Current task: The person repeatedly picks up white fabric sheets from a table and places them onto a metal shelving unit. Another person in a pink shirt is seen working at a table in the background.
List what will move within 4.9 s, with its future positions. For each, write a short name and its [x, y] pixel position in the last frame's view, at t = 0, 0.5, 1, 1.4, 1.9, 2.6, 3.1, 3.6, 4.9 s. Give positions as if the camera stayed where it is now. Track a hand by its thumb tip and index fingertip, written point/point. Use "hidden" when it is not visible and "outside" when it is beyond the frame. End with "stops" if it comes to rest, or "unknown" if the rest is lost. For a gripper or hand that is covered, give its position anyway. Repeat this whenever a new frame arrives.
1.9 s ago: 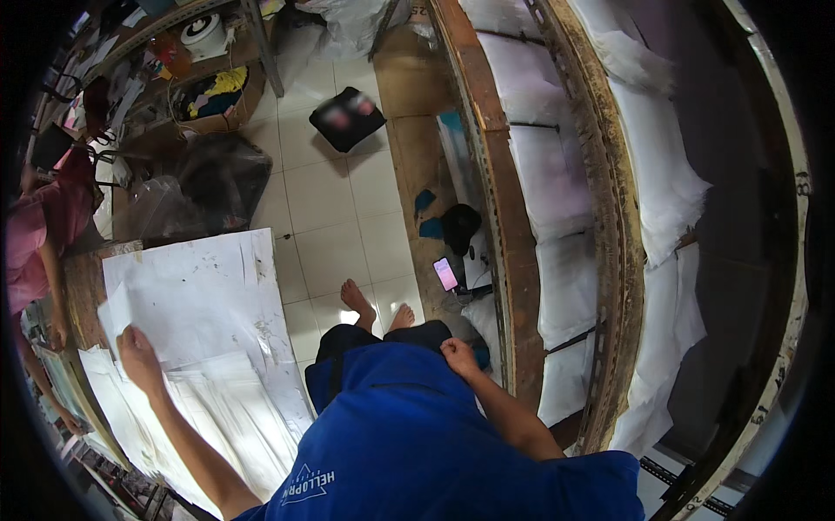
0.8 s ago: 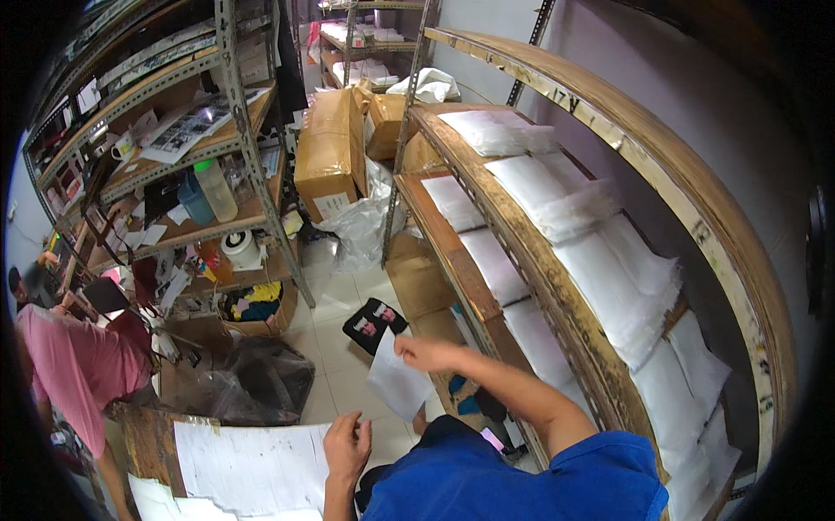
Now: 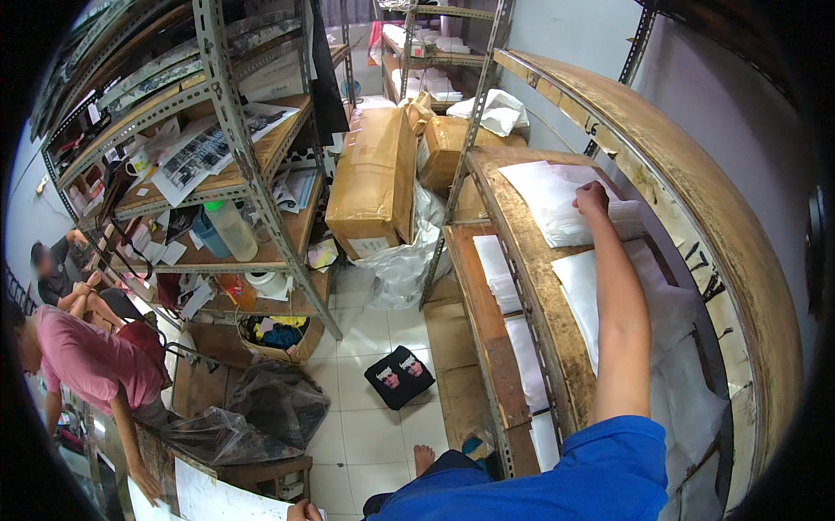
white translucent sheet: hidden hidden [187, 514] [192, 503] [300, 428] [498, 240] [526, 256] [496, 254] [496, 254]
left hand: [312, 507]/[308, 499] [310, 510]/[305, 507] outside [219, 517]/[219, 516] [324, 457]/[323, 454] [373, 475]/[371, 473] [365, 455]/[362, 453] [360, 455]/[356, 452] outside/[204, 520]
right hand: [581, 191]/[582, 191] [593, 196]/[593, 193] [458, 163]/[456, 163] [320, 396]/[322, 393] [322, 437]/[328, 440] [554, 256]/[556, 258] [587, 274]/[586, 280] [557, 265]/[563, 259] [396, 416]/[400, 416]

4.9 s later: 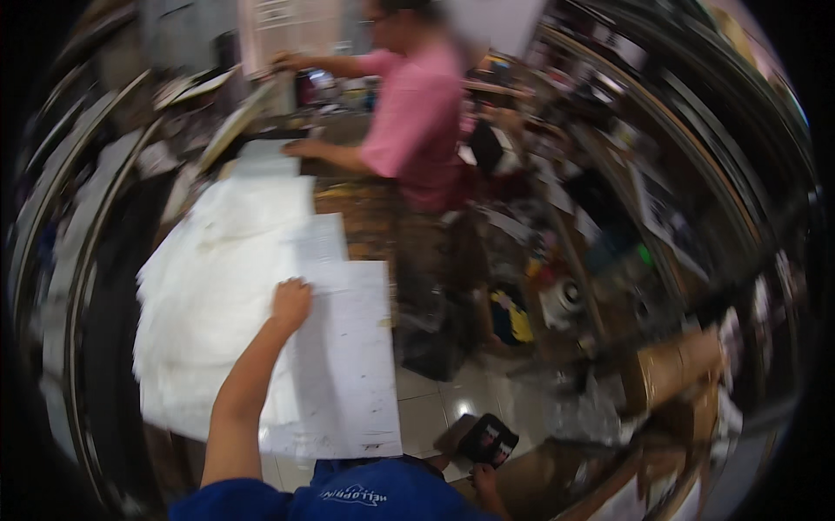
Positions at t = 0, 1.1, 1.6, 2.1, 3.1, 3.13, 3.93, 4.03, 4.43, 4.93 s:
white translucent sheet: [318, 250] [564, 452] [634, 496] [631, 500] hidden hidden hidden hidden hidden [624, 512]
white translucent sheet: hidden hidden hidden hidden [254, 147] [254, 147] [254, 147] [254, 147] [315, 258] [460, 404]
left hand: [307, 296]/[306, 293] [486, 467]/[488, 460] [462, 452]/[460, 447] [465, 454]/[464, 448] [308, 400]/[303, 385] [307, 401]/[301, 384] [290, 351]/[287, 335] [292, 335]/[291, 318] [282, 275]/[279, 276] [419, 428]/[419, 425]
right hand: [477, 465]/[474, 466] [558, 471]/[554, 470] outside outside [432, 463]/[432, 462] [434, 462]/[434, 461] [423, 467]/[424, 467] [423, 474]/[424, 474] [414, 500]/[416, 499] [440, 466]/[430, 462]

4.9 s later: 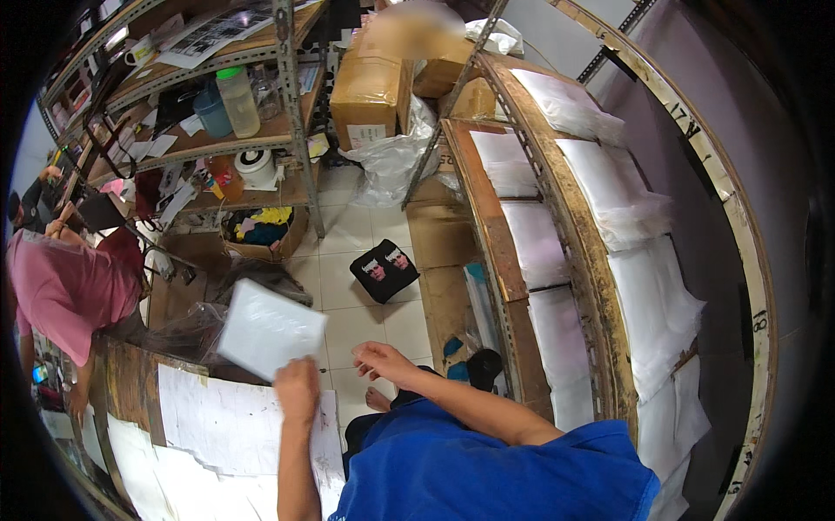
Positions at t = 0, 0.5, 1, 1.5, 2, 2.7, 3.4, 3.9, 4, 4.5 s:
white translucent sheet: [271, 331] [405, 321] [539, 205] [548, 235] [535, 236] stops
white translucent sheet: hidden hidden hidden hidden hidden hidden hidden [155, 434] [165, 432] [338, 356]
left hand: [310, 368]/[308, 367] [408, 372]/[401, 363] [311, 400]/[296, 391] [316, 394]/[299, 391] [322, 405]/[307, 391] [300, 471]/[288, 463] [216, 489]/[202, 488] [194, 452]/[192, 453] [194, 450]/[193, 452] [366, 396]/[363, 392]
right hand: [361, 351]/[358, 358] [426, 328]/[429, 334] [588, 245]/[587, 248] [607, 263]/[606, 268] [584, 261]/[585, 261] [374, 375]/[371, 373] [389, 384]/[386, 382] [399, 403]/[397, 400] [395, 405]/[393, 401] [373, 384]/[367, 384]

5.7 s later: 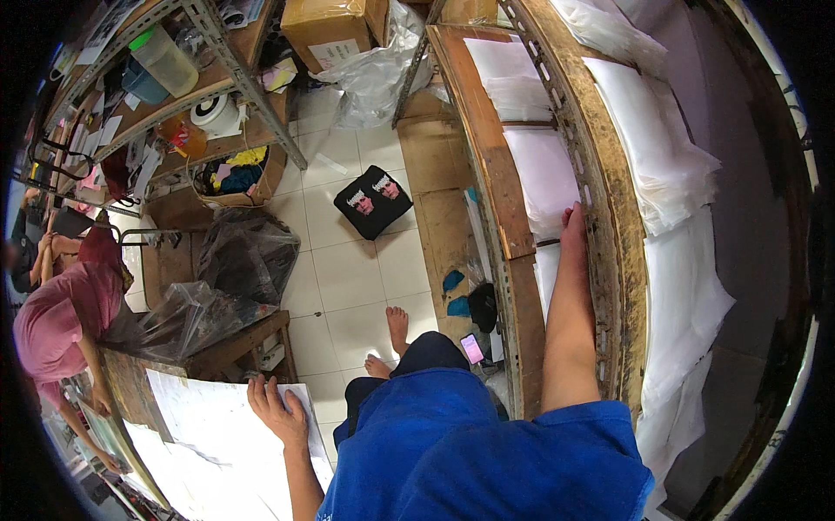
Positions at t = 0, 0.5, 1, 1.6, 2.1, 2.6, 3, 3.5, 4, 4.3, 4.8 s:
white translucent sheet: [541, 169] [549, 178] hidden hidden hidden hidden hidden [560, 226] stops
white translucent sheet: hidden hidden [113, 452] [113, 452] [113, 452] [170, 414] [194, 399] [385, 407] [507, 354] [609, 283] [598, 291]
left hand: [286, 393]/[273, 380] [287, 393]/[274, 380] [289, 410]/[271, 400] [287, 490]/[268, 489] [232, 490]/[222, 490] [200, 449]/[198, 446] [229, 434]/[229, 432] [410, 430]/[405, 427] [322, 452]/[316, 444] [314, 452]/[296, 438] [315, 450]/[295, 435]
right hand: [581, 202]/[577, 205] [575, 209]/[571, 215] [401, 330]/[402, 331] [399, 357]/[402, 350] [430, 363]/[433, 360] [434, 364]/[436, 359] [401, 384]/[402, 381] [412, 408]/[414, 412] [571, 339]/[572, 334] [640, 317]/[636, 319] [649, 310]/[646, 309]

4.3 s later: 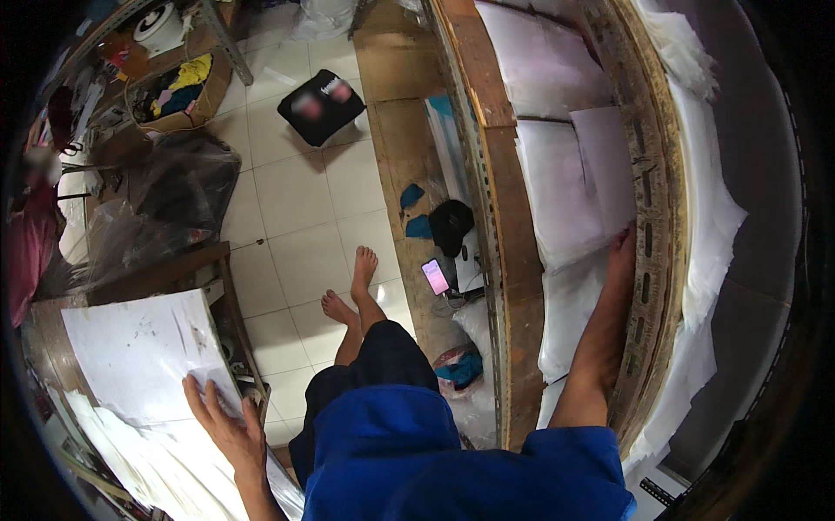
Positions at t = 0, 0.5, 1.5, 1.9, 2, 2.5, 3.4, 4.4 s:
white translucent sheet: [603, 169] [583, 193] hidden hidden hidden hidden [556, 193] [556, 193]
left hand: [235, 403]/[206, 381] [237, 401]/[205, 378] [208, 424]/[179, 410] [204, 421]/[177, 419] stops
right hand: [632, 227]/[627, 230] [638, 225]/[633, 224] [308, 311]/[308, 308] [300, 302]/[299, 298] [301, 299]/[300, 295] [295, 299]/[295, 297] [368, 298]/[371, 292] [388, 285]/[390, 281]

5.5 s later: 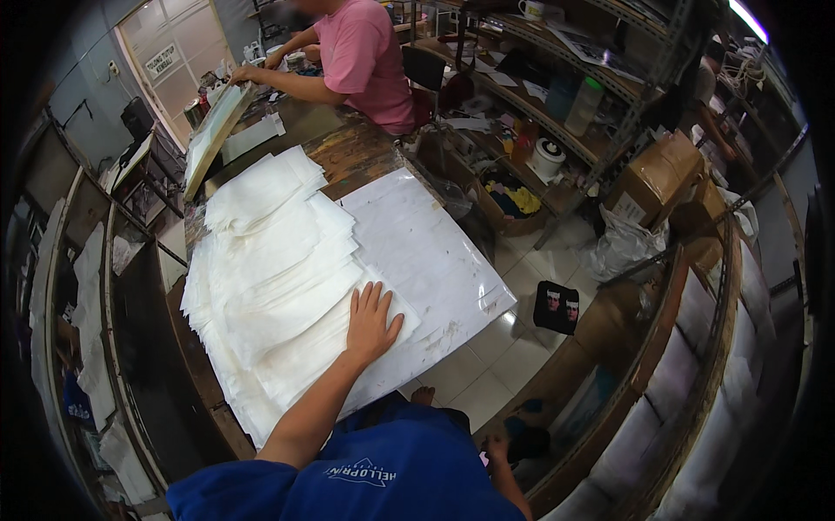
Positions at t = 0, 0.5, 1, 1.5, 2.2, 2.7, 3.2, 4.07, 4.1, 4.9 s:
left hand: [400, 317]/[388, 293] [396, 314]/[389, 294] [449, 448]/[460, 439] [426, 380]/[433, 369] stops
right hand: [488, 434]/[488, 436] [468, 473]/[466, 474] [409, 517]/[408, 518] [456, 492]/[453, 493] [432, 510]/[430, 510] [451, 499]/[449, 499] [453, 498]/[451, 499] [453, 498]/[451, 499] [453, 499]/[451, 499] [455, 490]/[455, 490]

